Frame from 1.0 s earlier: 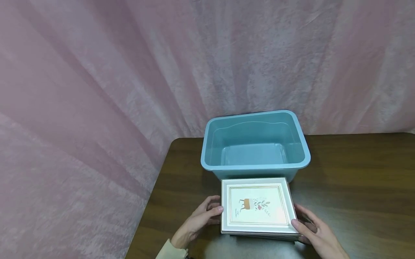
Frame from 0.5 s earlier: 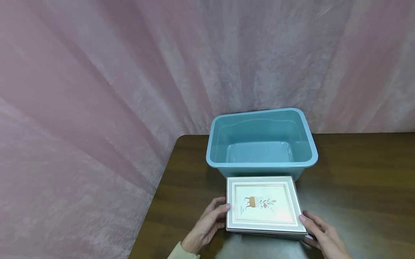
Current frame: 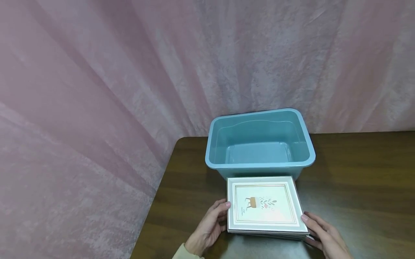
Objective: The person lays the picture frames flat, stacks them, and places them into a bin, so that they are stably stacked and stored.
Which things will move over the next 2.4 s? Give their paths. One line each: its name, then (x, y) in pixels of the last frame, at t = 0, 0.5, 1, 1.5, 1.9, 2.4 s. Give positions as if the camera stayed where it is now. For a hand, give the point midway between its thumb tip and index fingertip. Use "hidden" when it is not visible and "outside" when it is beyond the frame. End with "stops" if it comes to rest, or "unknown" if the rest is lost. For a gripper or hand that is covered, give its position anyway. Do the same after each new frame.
stack of white picture frames with deer print: (265, 205) (264, 206) (264, 211) (268, 216) (269, 220) hidden
left hand: (227, 200) (229, 202) (227, 200) (229, 217) (230, 223) unknown
right hand: (302, 213) (298, 211) (295, 216) (301, 219) (305, 227) unknown

